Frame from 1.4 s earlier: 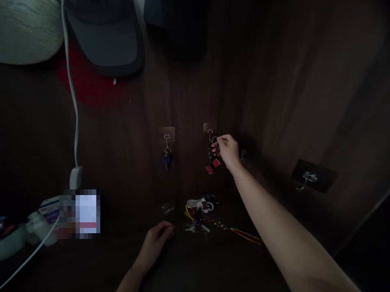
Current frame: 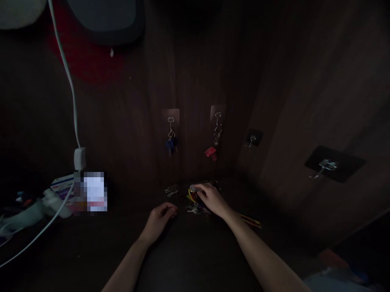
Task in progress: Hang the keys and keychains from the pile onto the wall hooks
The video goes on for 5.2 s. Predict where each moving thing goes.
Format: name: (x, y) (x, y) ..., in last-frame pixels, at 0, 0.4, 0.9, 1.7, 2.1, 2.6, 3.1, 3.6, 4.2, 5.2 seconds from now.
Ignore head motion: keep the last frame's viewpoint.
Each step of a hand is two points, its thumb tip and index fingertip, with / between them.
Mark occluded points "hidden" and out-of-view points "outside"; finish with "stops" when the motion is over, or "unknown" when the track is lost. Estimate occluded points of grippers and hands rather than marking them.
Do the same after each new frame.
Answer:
keys on yellow cord loop: (191, 198) (191, 198) (191, 198) (179, 218) (165, 207) (164, 210) (156, 206) (163, 201) (148, 204) (148, 204)
silver key on red cord: hidden hidden hidden (193, 222) (177, 213) (175, 211) (178, 216) (182, 223) (168, 219) (168, 219)
grey key fob with mouse-shaped charm: (195, 188) (195, 188) (195, 188) (195, 188) (206, 188) (205, 197) (204, 202) (208, 211) stops
black key bunch: hidden hidden hidden hidden hidden (216, 184) (216, 184) (220, 184) (225, 191) (223, 197)
left hand: (176, 208)/(177, 211) (175, 207)/(176, 209) (175, 206)/(176, 208) (175, 208)/(178, 208) (157, 198)/(159, 196) (153, 202)/(155, 197) (180, 220)/(186, 210) (177, 214)/(173, 227) (166, 207)/(164, 219) (156, 205)/(160, 203)
right hand: (198, 191)/(192, 188) (207, 194)/(201, 196) (212, 196)/(206, 198) (200, 198)/(196, 199) (212, 198)/(206, 193) (207, 199)/(212, 211) (207, 199)/(202, 200) (226, 193)/(226, 181) (242, 190)/(235, 186) (228, 200)/(221, 197)

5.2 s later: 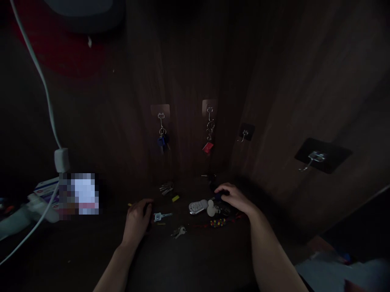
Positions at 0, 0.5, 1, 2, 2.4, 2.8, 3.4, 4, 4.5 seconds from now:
keys on yellow cord loop: (130, 205) (130, 205) (130, 205) (130, 205) (130, 205) (128, 215) (110, 218) (155, 217) (157, 215)
keys on salmon-red ribbon: (132, 226) (132, 226) (132, 226) (132, 226) (132, 226) (132, 226) (131, 222) (159, 233) (165, 226)
black key bunch: (216, 192) (216, 185) (221, 182) (196, 192) (202, 191) (207, 188) stops
left hand: (149, 204)/(153, 202) (150, 204)/(155, 202) (151, 205)/(155, 203) (160, 204)/(166, 199) (129, 203)/(135, 196) (131, 207)/(135, 200) (132, 197)/(132, 192) (166, 210)/(167, 202) (164, 210)/(168, 208)
right hand: (222, 195)/(215, 192) (223, 182)/(225, 186) (224, 176)/(226, 179) (198, 185)/(199, 188) (208, 184)/(208, 186) (214, 183)/(213, 184) (219, 178)/(216, 177) (169, 206)/(166, 207) (175, 207)/(172, 207)

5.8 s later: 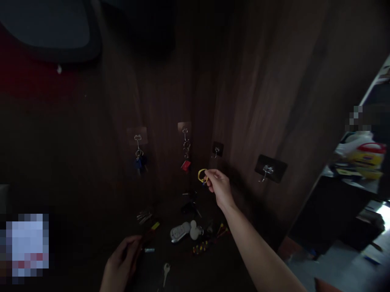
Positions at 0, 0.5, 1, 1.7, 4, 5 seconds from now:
keys on yellow cord loop: (203, 177) (211, 160) (212, 163) (211, 168) hidden hidden
keys on salmon-red ribbon: (136, 253) hidden hidden (147, 234) (209, 163) (211, 167)
right hand: (205, 170)/(206, 174) (214, 154)/(214, 158) (212, 167)/(214, 168) (160, 223)/(155, 220) (212, 154)/(209, 153) (214, 161)/(211, 158)

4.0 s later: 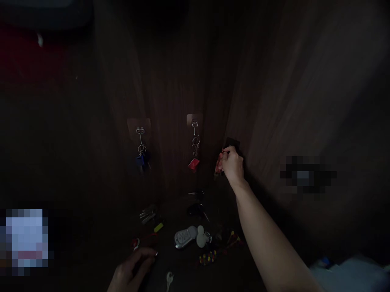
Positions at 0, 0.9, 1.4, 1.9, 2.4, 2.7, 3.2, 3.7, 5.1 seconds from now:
left hand: (152, 257)/(157, 257) (151, 258)/(156, 258) (152, 260)/(157, 260) (151, 261)/(157, 260) (152, 260)/(157, 261) (152, 260)/(157, 261) (153, 261)/(157, 261) (152, 261)/(158, 261) (142, 253)/(145, 245)
right hand: (225, 152)/(221, 151) (226, 161)/(223, 156) (222, 151)/(221, 150) (224, 153)/(221, 153) (225, 158)/(222, 155) (224, 161)/(222, 155) (224, 163)/(223, 156) (226, 182)/(226, 172) (174, 235)/(171, 240)

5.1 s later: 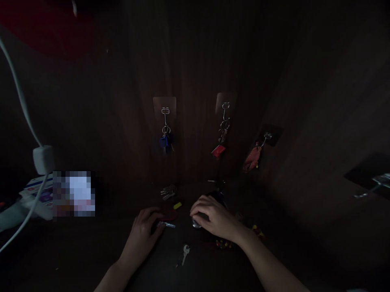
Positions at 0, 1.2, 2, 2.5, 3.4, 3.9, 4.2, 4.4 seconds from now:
silver key on red cord: (168, 221) (206, 194) (262, 158) (252, 156) (253, 162) stops
left hand: (163, 224)/(165, 218) (167, 224)/(171, 227) unknown
right hand: (194, 216)/(190, 219) (211, 183)/(207, 178) (263, 140)/(257, 139) (259, 142)/(252, 141) (248, 175)/(240, 166) (218, 216)/(216, 215) (214, 255)/(212, 246) (211, 244)/(212, 244)

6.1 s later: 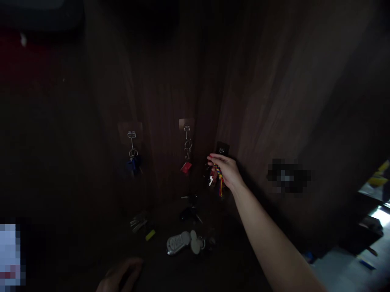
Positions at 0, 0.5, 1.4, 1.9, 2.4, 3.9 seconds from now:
dark keys with small red loop: (211, 243) (211, 243) (211, 243) (211, 243) (211, 243) (206, 213)
right hand: (211, 158)/(211, 155) (219, 164)/(221, 159) (217, 193)/(220, 182) (214, 199)/(211, 199) (212, 214)/(210, 213) (205, 198)/(206, 202)

